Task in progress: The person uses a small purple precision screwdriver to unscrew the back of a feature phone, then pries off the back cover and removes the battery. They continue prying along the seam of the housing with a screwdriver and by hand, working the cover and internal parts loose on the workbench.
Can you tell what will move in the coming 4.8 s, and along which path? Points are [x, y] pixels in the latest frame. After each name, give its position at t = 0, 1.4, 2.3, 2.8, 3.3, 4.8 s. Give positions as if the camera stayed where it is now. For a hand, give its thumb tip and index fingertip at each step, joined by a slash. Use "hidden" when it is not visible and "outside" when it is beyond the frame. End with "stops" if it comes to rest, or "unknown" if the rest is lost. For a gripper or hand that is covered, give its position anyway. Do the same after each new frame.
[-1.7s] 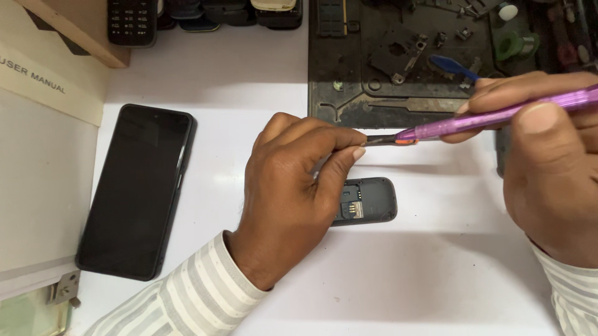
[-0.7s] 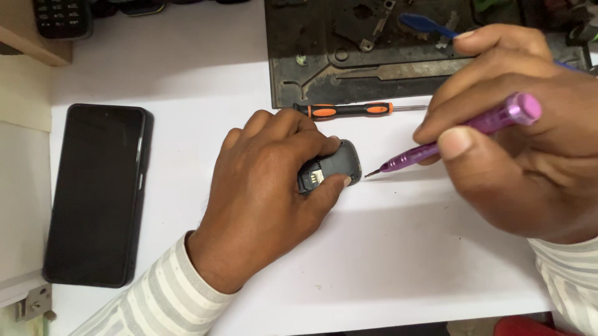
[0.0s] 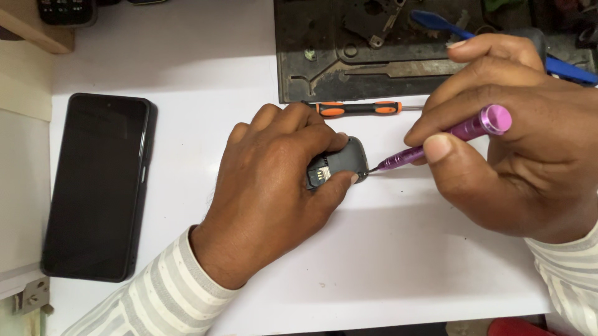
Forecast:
purple precision screwdriver: [432, 145] [421, 138] [390, 168] [373, 175] [373, 175] hidden
dark grey feature phone with open back: [320, 171] [336, 180] [339, 178] stops
left hand: [346, 182]/[340, 148] [386, 177]/[384, 159] [333, 174]/[357, 164] [337, 178]/[358, 171] [343, 175]/[355, 170] [344, 176]/[361, 170]
right hand: [425, 135]/[425, 140] [407, 168]/[405, 125] [417, 158]/[462, 151] [427, 172]/[393, 148] [419, 175]/[412, 152] [449, 166]/[430, 155]

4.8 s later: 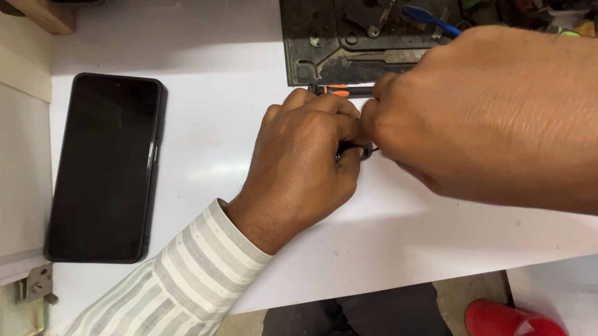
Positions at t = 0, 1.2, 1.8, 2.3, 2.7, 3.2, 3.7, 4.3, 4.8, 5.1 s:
purple precision screwdriver: hidden hidden hidden hidden hidden [434, 87] [442, 125] [437, 144] [435, 146] [430, 150]
dark grey feature phone with open back: [345, 149] [346, 149] [346, 149] [346, 149] [345, 149] [340, 150] [376, 135] [384, 130] [392, 132] [391, 137]
left hand: [349, 153]/[364, 147] [348, 152]/[361, 150] [352, 150]/[361, 147] [353, 153]/[366, 145] [350, 153]/[360, 143] [353, 165]/[344, 124] [395, 168]/[377, 102] [387, 150]/[384, 112] [394, 150]/[394, 126] [391, 152]/[394, 130]
right hand: [444, 137]/[426, 130] [457, 135]/[443, 133] [449, 133]/[416, 125] [448, 139]/[436, 132] [470, 146]/[447, 141] [409, 87]/[414, 71] [412, 129]/[406, 122] [391, 156]/[398, 123] [395, 155]/[401, 126] [392, 157]/[402, 139]

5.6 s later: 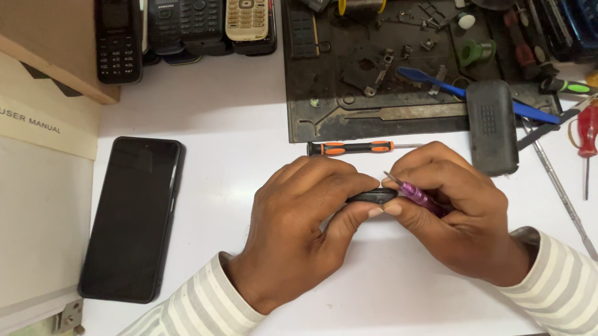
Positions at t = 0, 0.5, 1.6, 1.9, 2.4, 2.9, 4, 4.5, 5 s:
purple precision screwdriver: [425, 201] [421, 140] [465, 4] [462, 3] [490, 57] [444, 123] [447, 136] [444, 141] [448, 144]
dark grey feature phone with open back: [364, 197] [351, 195] [330, 200] [330, 199] [334, 210] stops
left hand: [379, 210]/[375, 186] [363, 203]/[356, 183] [347, 197]/[339, 176] [347, 195]/[339, 173] [351, 204]/[345, 192] [348, 169]/[338, 155] [332, 170]/[334, 162] [333, 173]/[335, 170] [338, 176]/[335, 163]
right hand: [388, 208]/[395, 187] [421, 165]/[431, 142] outside/[460, 4] [462, 1]/[460, 8] [499, 51]/[474, 50] [462, 111]/[428, 116] [450, 126]/[424, 127] [445, 131]/[420, 129] [445, 135]/[423, 135]

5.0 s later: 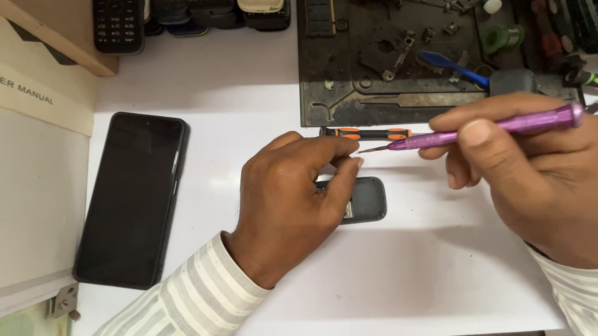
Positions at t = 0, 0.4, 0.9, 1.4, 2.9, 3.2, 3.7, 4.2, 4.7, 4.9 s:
purple precision screwdriver: [472, 133] [490, 140] [455, 161] [453, 161] [429, 155] [403, 170] [385, 176] hidden hidden hidden
left hand: [353, 164]/[350, 150] [359, 205]/[354, 184] [362, 207]/[357, 190] [361, 208]/[356, 189] [393, 185]/[390, 167] [387, 195]/[382, 174] [369, 215]/[361, 189] [368, 215]/[362, 191] [368, 217]/[354, 198] [367, 215]/[353, 199]
right hand: [471, 124]/[444, 123] [478, 125]/[462, 132] [429, 156]/[428, 153] [427, 159]/[427, 153] [413, 185]/[407, 121] [412, 173]/[411, 154] [436, 167]/[450, 159] [459, 179]/[459, 177] [455, 180]/[432, 170] [477, 191]/[460, 181]

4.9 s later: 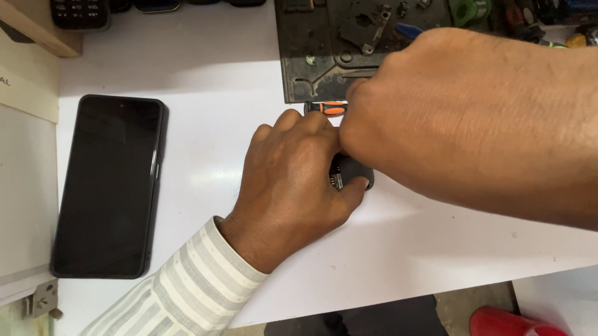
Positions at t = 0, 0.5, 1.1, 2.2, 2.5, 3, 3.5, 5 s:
purple precision screwdriver: hidden hidden hidden hidden hidden hidden [427, 92] [427, 159]
dark grey feature phone with open back: [337, 175] [338, 174] [339, 175] [339, 175] [340, 175] [339, 174] [354, 173] [372, 173]
left hand: [355, 185]/[340, 170] [355, 187]/[341, 172] [357, 186]/[345, 167] [358, 186]/[348, 165] [357, 183]/[345, 168] [357, 187]/[344, 170] [365, 188]/[348, 158] [385, 178]/[386, 160]
right hand: [456, 148]/[441, 141] [435, 141]/[425, 139] [438, 149]/[434, 145] [457, 152]/[440, 145] [431, 150]/[429, 148] [456, 162]/[434, 150] [414, 112]/[421, 94] [391, 175]/[394, 152]

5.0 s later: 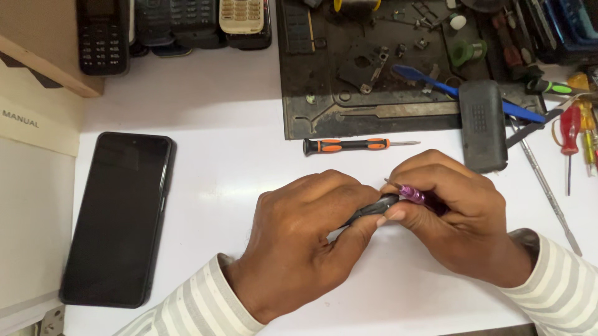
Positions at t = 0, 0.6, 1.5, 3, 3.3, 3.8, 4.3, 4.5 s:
purple precision screwdriver: [422, 199] [406, 188] [390, 191] [390, 205] [389, 204] [387, 207] [375, 200] [385, 207]
dark grey feature phone with open back: [366, 213] [345, 205] [314, 182] [320, 193] stops
left hand: [377, 221]/[378, 203] [363, 208]/[357, 188] [331, 174]/[321, 170] [334, 185]/[330, 176] stops
right hand: [388, 214]/[390, 191] [382, 200]/[384, 177] [378, 193]/[384, 177] [376, 213]/[378, 196] [377, 210]/[378, 202] [369, 216]/[375, 199] [382, 199]/[373, 217] [374, 216]/[371, 200]

